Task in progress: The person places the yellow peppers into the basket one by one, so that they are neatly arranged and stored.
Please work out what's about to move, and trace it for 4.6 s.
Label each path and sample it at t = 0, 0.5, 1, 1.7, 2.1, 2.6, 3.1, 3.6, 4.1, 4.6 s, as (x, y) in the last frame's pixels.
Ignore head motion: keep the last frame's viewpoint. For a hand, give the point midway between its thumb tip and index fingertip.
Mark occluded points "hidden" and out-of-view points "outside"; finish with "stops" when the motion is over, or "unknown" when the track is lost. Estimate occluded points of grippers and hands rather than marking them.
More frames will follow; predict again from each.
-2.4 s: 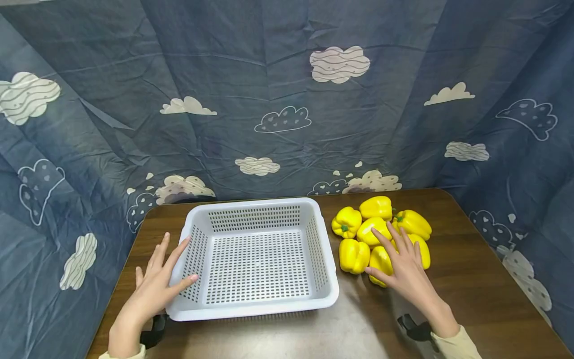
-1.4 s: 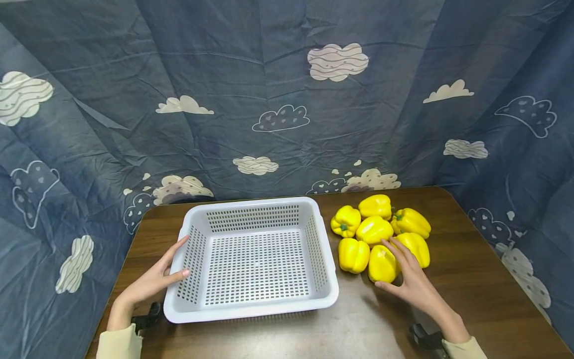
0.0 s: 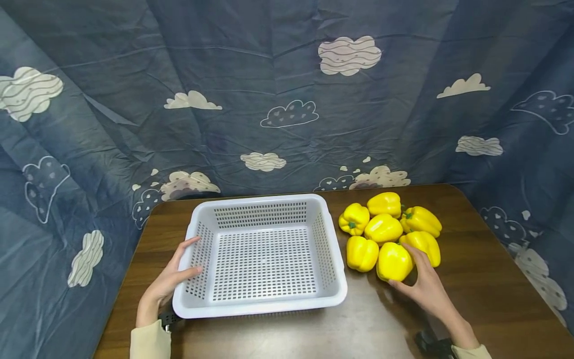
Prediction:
yellow bell pepper: (394, 262) (397, 253) (375, 240) (325, 239) (300, 239) (274, 238) (253, 237) (234, 233) (223, 233) (220, 237)
right hand: (402, 261) (406, 252) (384, 239) (336, 236) (310, 236) (285, 235) (263, 234) (245, 230) (233, 230) (229, 233)

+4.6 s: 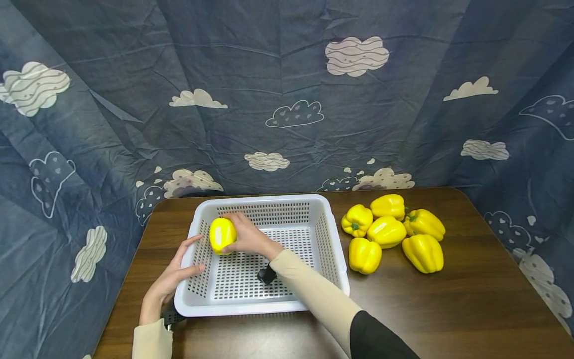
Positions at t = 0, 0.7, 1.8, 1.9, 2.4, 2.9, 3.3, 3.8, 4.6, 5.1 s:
right hand: (232, 232) (233, 236) (263, 211) (269, 208) (303, 203) (329, 208) (347, 214) (366, 227) (378, 247) (382, 251)

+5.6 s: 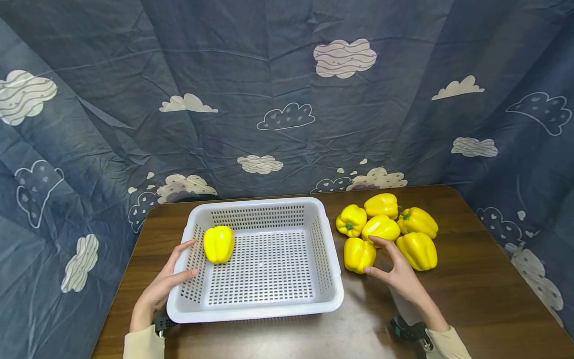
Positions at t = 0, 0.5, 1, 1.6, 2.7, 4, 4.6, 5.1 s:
yellow bell pepper: (360, 255) (358, 254) (359, 255) (363, 248) (353, 236) (305, 229) (273, 226) (250, 227)
right hand: (374, 251) (371, 254) (371, 254) (376, 248) (366, 234) (318, 227) (286, 223) (264, 224)

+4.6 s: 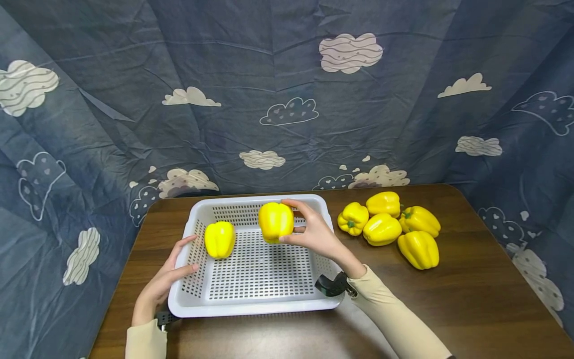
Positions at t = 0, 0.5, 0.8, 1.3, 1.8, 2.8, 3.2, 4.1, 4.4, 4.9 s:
yellow bell pepper: (275, 222) (252, 223) (248, 221) (245, 223) (245, 228) (246, 234) stops
right hand: (288, 220) (266, 220) (261, 218) (257, 219) (256, 224) (257, 231) (259, 228) (275, 219) (287, 218) (315, 218)

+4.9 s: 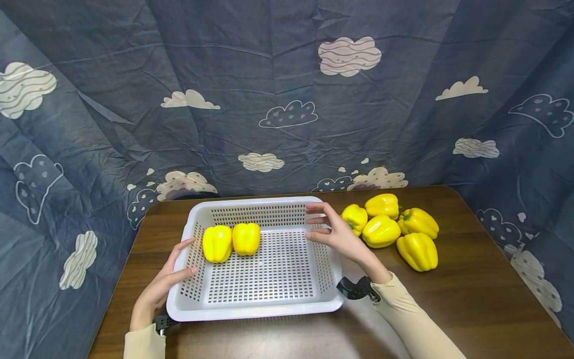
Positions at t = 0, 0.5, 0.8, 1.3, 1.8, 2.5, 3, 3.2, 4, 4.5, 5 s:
yellow bell pepper: (417, 251) (417, 251) (417, 251) (417, 251) (417, 251) (417, 251) (411, 253) (411, 254) (411, 253) (414, 244) (397, 238)
right hand: (314, 220) (340, 225) (360, 229) (394, 232) (418, 237) (430, 243) (427, 249) (424, 252) (421, 253) (427, 244) (409, 238)

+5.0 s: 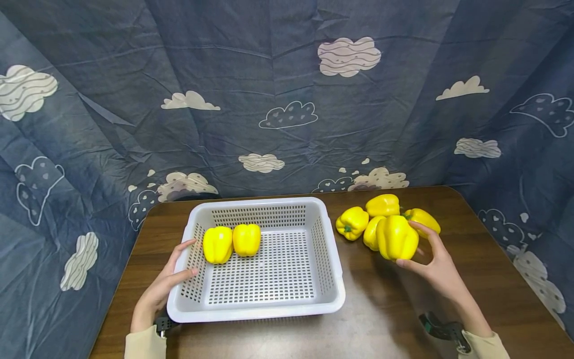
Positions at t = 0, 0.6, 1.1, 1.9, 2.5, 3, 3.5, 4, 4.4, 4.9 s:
yellow bell pepper: (397, 238) (359, 238) (332, 242) (297, 235) (279, 229) (273, 230) (272, 233) (272, 239) stops
right hand: (410, 239) (373, 240) (345, 243) (308, 235) (290, 229) (283, 229) (283, 232) stops

